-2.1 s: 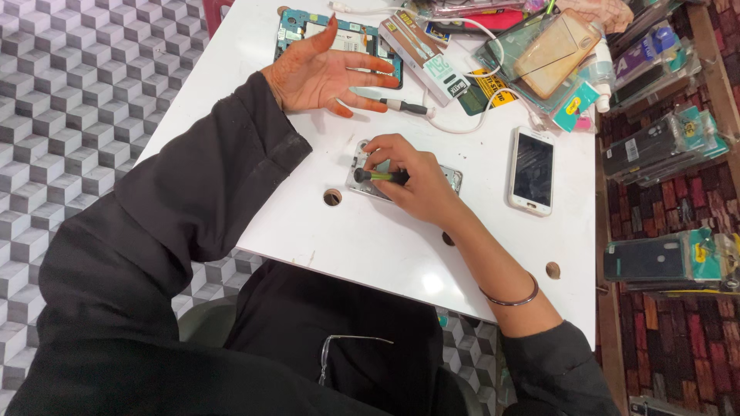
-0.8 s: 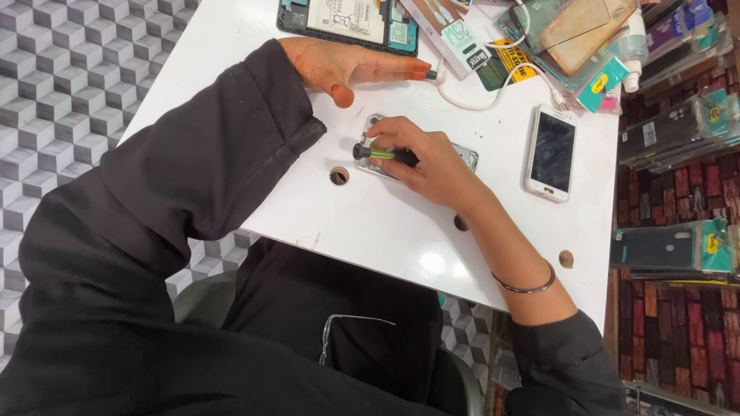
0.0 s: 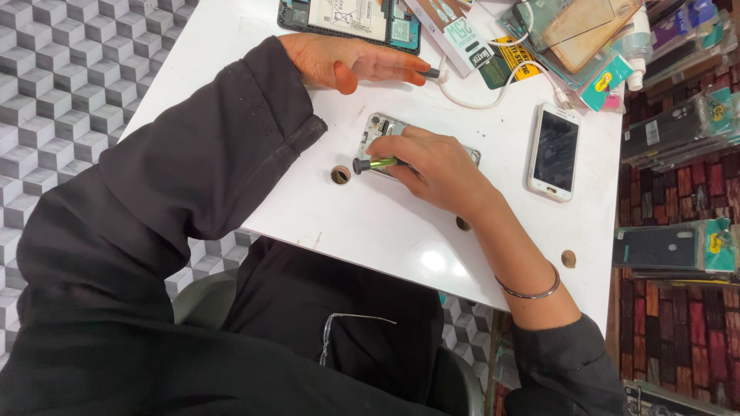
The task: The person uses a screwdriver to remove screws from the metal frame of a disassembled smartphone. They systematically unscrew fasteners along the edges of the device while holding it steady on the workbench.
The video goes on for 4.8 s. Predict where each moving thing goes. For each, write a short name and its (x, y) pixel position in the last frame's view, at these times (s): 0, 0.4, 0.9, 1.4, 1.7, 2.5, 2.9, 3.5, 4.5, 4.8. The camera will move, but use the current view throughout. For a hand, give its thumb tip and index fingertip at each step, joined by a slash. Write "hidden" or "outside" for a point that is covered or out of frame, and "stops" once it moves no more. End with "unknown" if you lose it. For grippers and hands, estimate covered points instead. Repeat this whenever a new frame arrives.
green and black screwdriver: (385, 163) (386, 166) (389, 167) (388, 155) (388, 154) (388, 151) (389, 151) (391, 148) (397, 145) (390, 152)
left hand: (331, 86)/(424, 61) (333, 85)/(424, 62) (328, 69)/(427, 65) (332, 81)/(426, 68) (345, 87)/(429, 69) (348, 94)/(423, 71) (357, 99)/(425, 69) (345, 96)/(425, 71) (353, 96)/(424, 72) (343, 93)/(427, 71)
right hand: (387, 170)/(375, 151) (387, 170)/(371, 150) (385, 170)/(372, 144) (378, 168)/(373, 126) (380, 166)/(372, 126) (374, 164)/(373, 124) (380, 161)/(375, 123) (379, 158)/(376, 123) (386, 156)/(380, 123) (386, 162)/(380, 127)

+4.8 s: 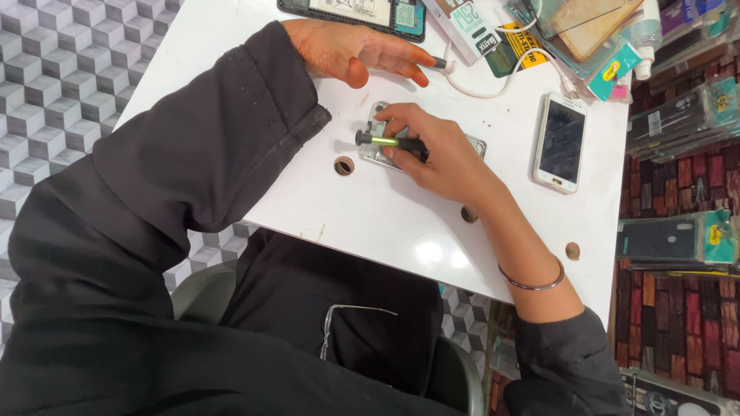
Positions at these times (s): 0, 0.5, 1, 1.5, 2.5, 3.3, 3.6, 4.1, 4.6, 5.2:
green and black screwdriver: (393, 142) (379, 144) (381, 143) (384, 146) (430, 107) (426, 109) (435, 112) (432, 121) (422, 132) (421, 131)
left hand: (347, 80)/(433, 58) (367, 84)/(431, 61) (360, 85)/(430, 61) (362, 91)/(429, 63) (377, 130)/(424, 93) (369, 133)/(409, 108) (380, 140)/(410, 106) (375, 141)/(415, 108) stops
right hand: (389, 153)/(383, 117) (379, 156)/(368, 135) (382, 155)/(372, 133) (385, 159)/(374, 132) (412, 117)/(468, 71) (415, 132)/(455, 80) (416, 133)/(460, 87) (400, 137)/(463, 100) (390, 148)/(453, 110) (390, 149)/(450, 112)

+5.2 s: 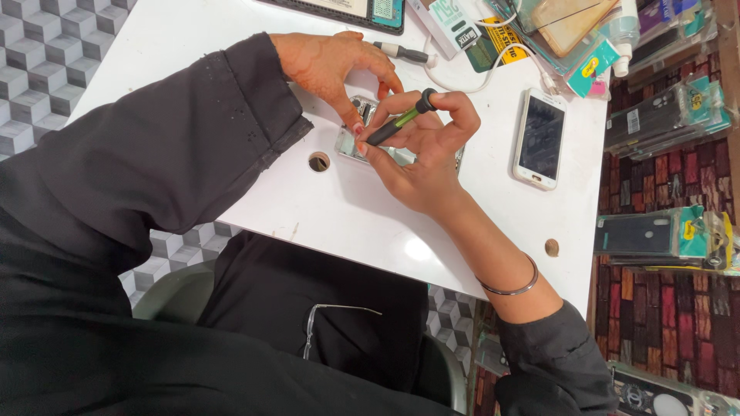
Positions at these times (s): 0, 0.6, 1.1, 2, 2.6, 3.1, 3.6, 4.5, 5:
green and black screwdriver: (397, 122) (387, 122) (381, 125) (382, 123) (372, 135) (371, 134) (367, 135) (377, 125) (382, 125)
right hand: (367, 141)/(424, 103) (366, 146)/(406, 102) (351, 150)/(399, 96) (358, 140)/(406, 92) (350, 153)/(388, 110) (354, 157)/(381, 117) (355, 151)/(373, 115) (378, 140)/(397, 94) (374, 136)/(410, 92)

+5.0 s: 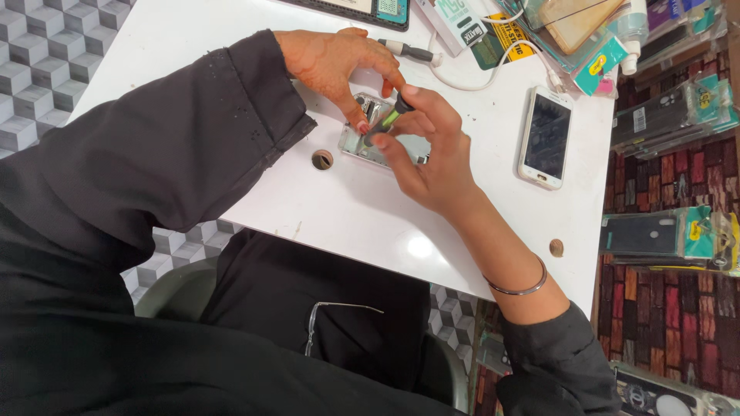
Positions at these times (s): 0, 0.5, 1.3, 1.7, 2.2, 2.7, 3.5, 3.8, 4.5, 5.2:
green and black screwdriver: (386, 122) (391, 119) (400, 122) (389, 140) (389, 139) (390, 134) (401, 123) (400, 122) (397, 124) (378, 132)
left hand: (355, 131)/(399, 96) (354, 134)/(387, 103) (356, 135)/(381, 102) (358, 135)/(388, 102) (357, 135)/(388, 103) (357, 133)/(389, 102) (361, 133)/(392, 104) stops
right hand: (379, 133)/(416, 90) (376, 138)/(424, 92) (384, 139)/(434, 104) (363, 155)/(417, 123) (364, 164)/(420, 127) (377, 150)/(420, 121) (391, 137)/(432, 100) (390, 139)/(427, 101) (389, 138)/(422, 103) (377, 153)/(390, 116)

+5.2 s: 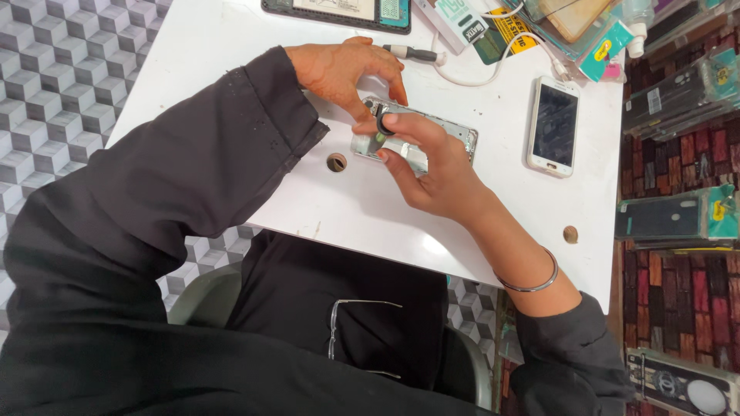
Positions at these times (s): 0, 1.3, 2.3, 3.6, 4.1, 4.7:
green and black screwdriver: (382, 134) (526, 55) (484, 95) (492, 85) (491, 82) (466, 105)
left hand: (364, 133)/(396, 109) (374, 143)/(392, 112) (357, 159)/(393, 111) (366, 157)/(394, 112) stops
right hand: (382, 155)/(391, 118) (506, 65)/(571, 31) (481, 103)/(480, 97) (487, 93)/(489, 83) (484, 88)/(488, 76) (458, 115)/(459, 108)

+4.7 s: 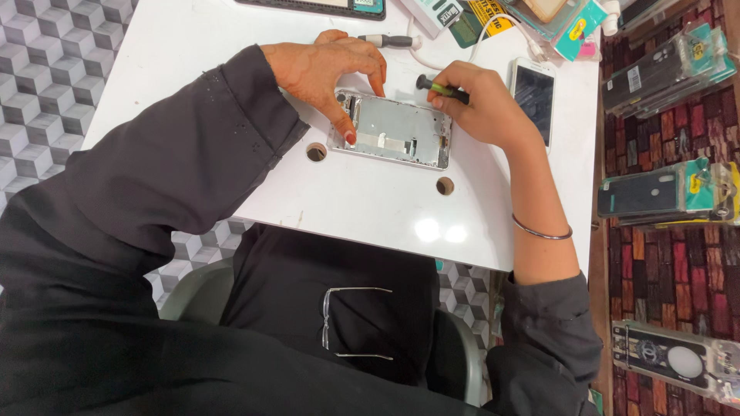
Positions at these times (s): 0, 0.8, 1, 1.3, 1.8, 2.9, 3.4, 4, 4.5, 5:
green and black screwdriver: (445, 91) (433, 102) (432, 101) (433, 98) (444, 87) (457, 66) (455, 66) (437, 75) (444, 73) (458, 62)
right hand: (437, 102)/(438, 94) (420, 114)/(421, 104) (418, 113)/(420, 104) (421, 106)/(422, 93) (429, 92)/(432, 83) (463, 50)/(493, 27) (461, 52)/(491, 27) (423, 75)/(459, 43) (421, 84)/(473, 40) (454, 77)/(498, 37)

